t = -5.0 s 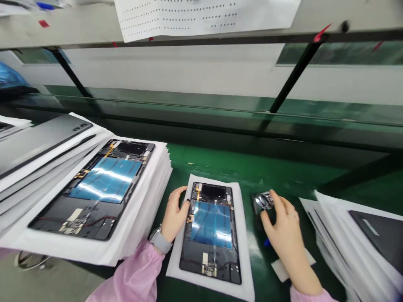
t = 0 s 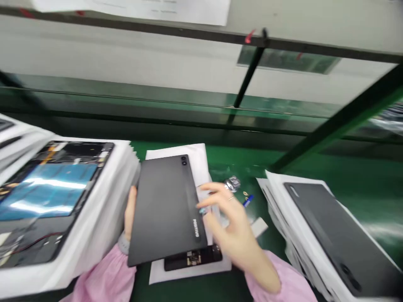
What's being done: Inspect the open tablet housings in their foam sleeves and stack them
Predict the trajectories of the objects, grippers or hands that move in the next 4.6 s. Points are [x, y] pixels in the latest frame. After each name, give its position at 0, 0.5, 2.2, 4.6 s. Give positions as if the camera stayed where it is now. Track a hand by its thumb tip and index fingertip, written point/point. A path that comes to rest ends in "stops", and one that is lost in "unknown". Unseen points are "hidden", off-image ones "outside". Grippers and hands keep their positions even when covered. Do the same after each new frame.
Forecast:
dark gray tablet housing with white foam sleeve: [166, 210] [176, 206] [185, 203] [185, 201]
left hand: [136, 189]/[165, 187] [148, 185]/[176, 185] [160, 191]/[167, 185] [152, 202]/[156, 199]
right hand: [207, 220]/[204, 219] [198, 208]/[191, 206] [202, 204]/[202, 198] unknown

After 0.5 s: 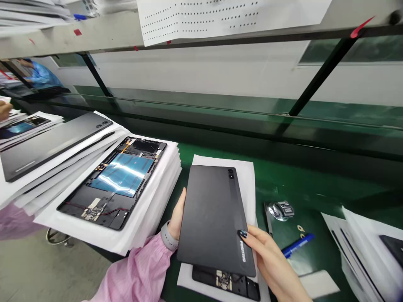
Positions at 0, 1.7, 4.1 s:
dark gray tablet housing with white foam sleeve: [215, 218] [224, 218] [225, 216]
left hand: [189, 187]/[216, 195] [201, 197]/[207, 193] [194, 207]/[195, 204]
right hand: [241, 230]/[231, 223] [243, 225]/[242, 218] unknown

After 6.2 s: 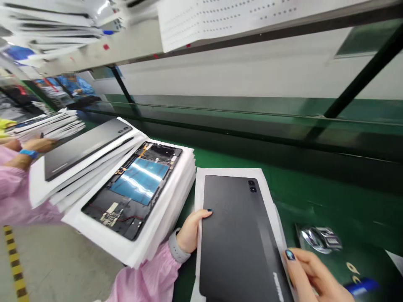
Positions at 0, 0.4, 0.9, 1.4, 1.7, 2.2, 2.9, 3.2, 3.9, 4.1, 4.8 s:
dark gray tablet housing with white foam sleeve: [239, 239] [245, 222] [260, 227] [241, 229] [244, 236] [249, 241] [258, 259] [261, 261] [265, 259] [266, 260] [263, 259]
left hand: [212, 213]/[221, 213] [212, 210]/[224, 211] [204, 205]/[233, 215] [217, 233]/[216, 225] [216, 232]/[221, 233] [215, 218]/[227, 226] [226, 227]/[236, 236] [225, 228]/[235, 233] [225, 242]/[226, 237] [225, 243]/[225, 238] [226, 239]/[223, 237]

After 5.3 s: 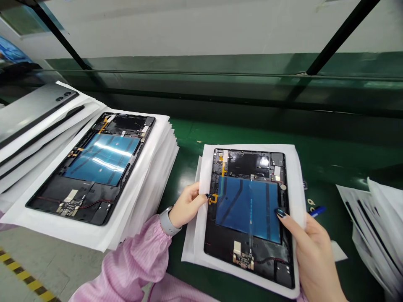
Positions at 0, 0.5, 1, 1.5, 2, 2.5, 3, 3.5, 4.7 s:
dark gray tablet housing with white foam sleeve: [249, 213] [249, 212] [249, 213] [249, 215] [250, 215] [248, 216] [251, 218] [252, 219] [240, 219]
left hand: [207, 198]/[212, 198] [214, 199]/[213, 196] [214, 200]/[213, 196] [210, 202]/[213, 194] [211, 199]/[213, 192] [211, 199]/[211, 189] [211, 197]/[213, 188] [209, 193]/[215, 186] [204, 185]/[213, 182]
right hand: [278, 211]/[274, 212] [279, 211]/[277, 216] [278, 211]/[276, 216] [278, 213]/[275, 215] [278, 212]/[273, 213] [276, 212]/[274, 215] [280, 211]/[278, 211] [283, 214]/[279, 210] [273, 216]/[267, 207]

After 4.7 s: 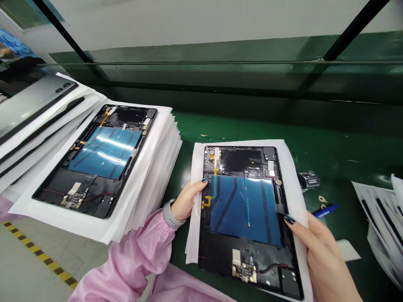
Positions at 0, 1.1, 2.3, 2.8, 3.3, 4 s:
dark gray tablet housing with white foam sleeve: [246, 215] [244, 213] [250, 216] [251, 218] [250, 217] [233, 209]
left hand: [208, 179]/[218, 176] [208, 177]/[217, 177] [205, 187]/[217, 173] [205, 188]/[217, 174] [205, 189]/[216, 174] [208, 178]/[210, 184]
right hand: [282, 213]/[275, 203] [275, 220]/[273, 204] [282, 219]/[278, 214] unknown

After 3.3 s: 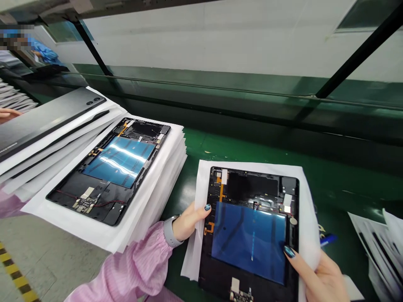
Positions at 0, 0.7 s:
dark gray tablet housing with white foam sleeve: [251, 240] [234, 229]
left hand: [209, 205]/[219, 191] [211, 194]/[213, 201]
right hand: [283, 245]/[278, 242] [265, 227]/[261, 223]

